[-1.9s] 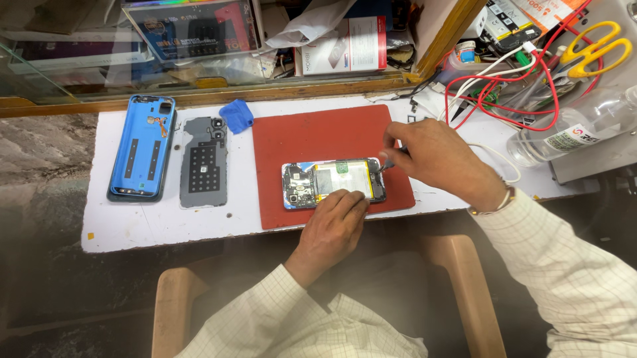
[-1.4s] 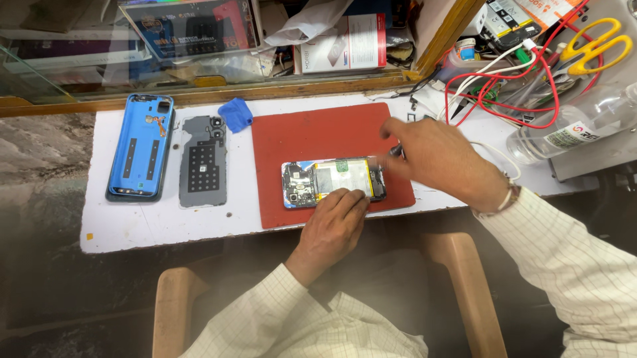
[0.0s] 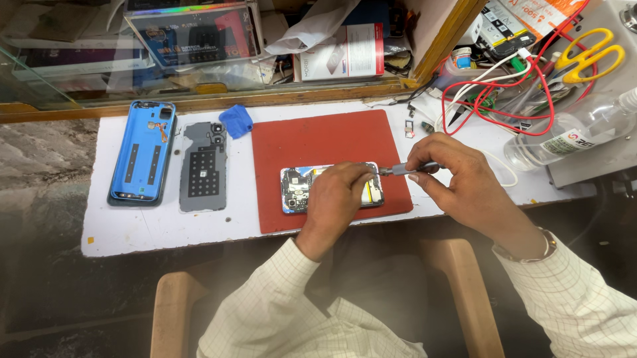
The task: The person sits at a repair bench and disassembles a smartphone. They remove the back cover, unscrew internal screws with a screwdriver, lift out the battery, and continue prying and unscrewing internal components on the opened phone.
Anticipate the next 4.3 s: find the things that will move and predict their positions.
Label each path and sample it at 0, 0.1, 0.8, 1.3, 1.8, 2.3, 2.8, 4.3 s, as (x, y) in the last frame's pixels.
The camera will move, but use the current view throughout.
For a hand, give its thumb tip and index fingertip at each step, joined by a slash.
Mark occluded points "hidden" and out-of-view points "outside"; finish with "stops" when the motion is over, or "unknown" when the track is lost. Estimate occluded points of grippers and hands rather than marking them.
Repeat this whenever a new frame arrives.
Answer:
grey precision screwdriver: (410, 168) (408, 168) (396, 166) (384, 160) (381, 162) (394, 169) (408, 168) (386, 149)
left hand: (371, 175)/(370, 170) (369, 174)/(368, 169) (352, 225)/(354, 211) (351, 227)/(353, 211) (352, 227)/(353, 209) (364, 192)/(362, 176) (376, 177)/(376, 165) (306, 216)/(283, 165)
right hand: (414, 177)/(412, 168) (411, 176)/(410, 166) (395, 174)/(396, 160) (378, 166)/(374, 149) (375, 165)/(376, 150) (403, 180)/(397, 172) (408, 175)/(411, 166) (377, 151)/(377, 133)

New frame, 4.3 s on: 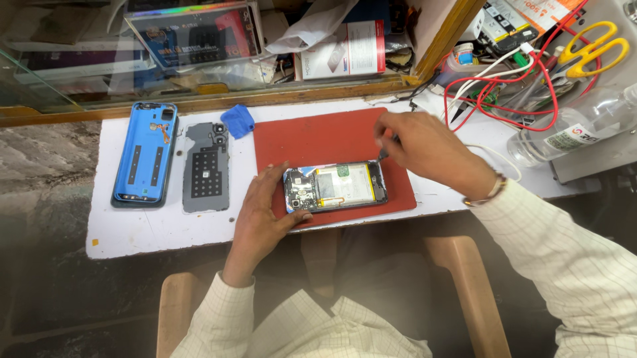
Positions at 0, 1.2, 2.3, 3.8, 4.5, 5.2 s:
grey precision screwdriver: (388, 147) (421, 158) (400, 149) (386, 144) (416, 154) (412, 168)
left hand: (309, 216)/(285, 164) (375, 167)/(372, 160) (309, 214)/(293, 168) (309, 215)/(289, 165) (364, 164)/(362, 162) (371, 166)/(360, 156)
right hand: (379, 149)/(379, 131) (420, 167)/(418, 154) (398, 155)/(399, 139) (375, 146)/(384, 129) (421, 160)/(419, 151) (409, 172)/(412, 163)

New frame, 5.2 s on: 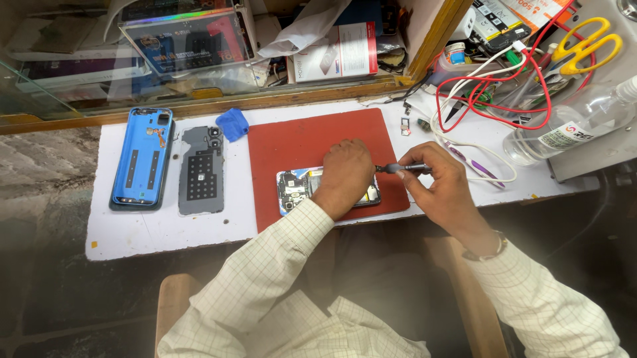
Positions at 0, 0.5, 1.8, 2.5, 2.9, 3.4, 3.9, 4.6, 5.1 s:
grey precision screwdriver: (405, 168) (396, 158) (375, 147) (398, 157) (398, 156) (362, 181) (345, 192) (318, 191) (327, 187)
left hand: (367, 166)/(356, 157) (357, 158)/(354, 159) (354, 158)/(354, 155) (369, 168)/(361, 161) (359, 157)/(358, 152) (291, 197)/(294, 181) (297, 227)/(286, 190) stops
right hand: (402, 172)/(405, 164) (396, 163)/(399, 151) (367, 154)/(377, 138) (401, 163)/(396, 154) (394, 165)/(396, 153) (362, 189)/(363, 173) (343, 200)/(342, 184) (311, 197)/(312, 184) (317, 189)/(328, 182)

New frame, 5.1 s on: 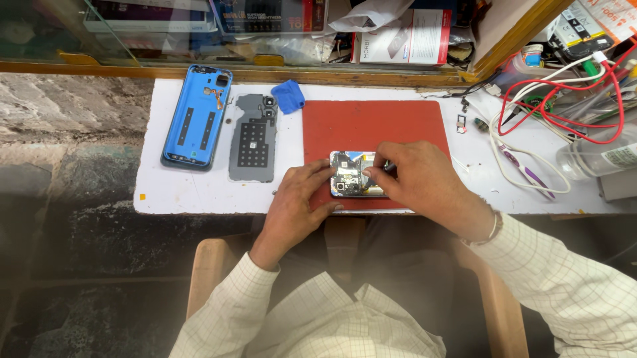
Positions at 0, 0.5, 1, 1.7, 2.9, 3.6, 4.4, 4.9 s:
grey precision screwdriver: (379, 172) (378, 177) (381, 184) (379, 174) (375, 172) (390, 177) (389, 164) (388, 164)
left hand: (338, 208)/(333, 170) (352, 200)/(352, 164) (388, 162)/(408, 154) (340, 209)/(333, 183) (341, 207)/(335, 184) (356, 192)/(353, 179) (326, 181)/(330, 168) (326, 183)/(330, 168)
right hand: (369, 172)/(380, 168) (368, 180)/(377, 174) (365, 188)/(381, 178) (373, 185)/(371, 175) (367, 182)/(363, 164) (401, 189)/(392, 178) (387, 172)/(389, 160) (385, 171)/(387, 157)

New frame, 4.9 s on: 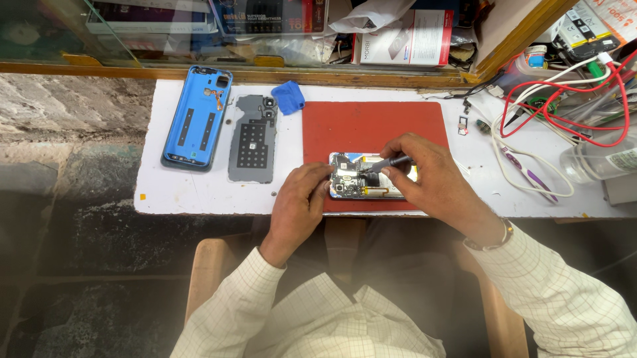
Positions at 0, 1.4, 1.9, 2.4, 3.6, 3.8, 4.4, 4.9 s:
grey precision screwdriver: (387, 164) (366, 157) (384, 168) (390, 165) (373, 181) (372, 181) (365, 183) (352, 180)
left hand: (326, 183)/(330, 168) (326, 183)/(330, 168) (333, 181)/(332, 165) (347, 173)/(347, 168) (318, 189)/(322, 182) stops
right hand: (385, 172)/(387, 157) (361, 162)/(360, 146) (391, 175)/(383, 167) (398, 176)/(396, 165) (373, 189)/(371, 175) (371, 189)/(369, 175) (365, 193)/(360, 174) (351, 189)/(344, 173)

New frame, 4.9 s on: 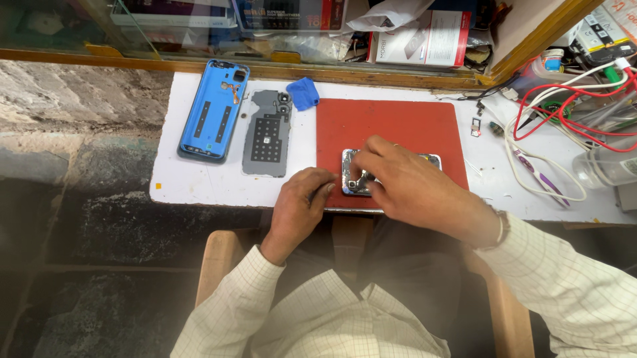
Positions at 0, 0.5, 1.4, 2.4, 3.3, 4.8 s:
grey precision screwdriver: (365, 176) (377, 181) (393, 171) (378, 164) (353, 154) (386, 164)
left hand: (331, 184)/(333, 177) (331, 184)/(335, 176) (351, 175)/(349, 172) (329, 161)/(333, 152) (327, 163)/(333, 152) (341, 171)/(344, 166)
right hand: (364, 184)/(358, 168) (376, 193)/(375, 180) (394, 181)/(394, 169) (374, 172)/(376, 157) (348, 161)/(347, 149) (386, 172)/(387, 159)

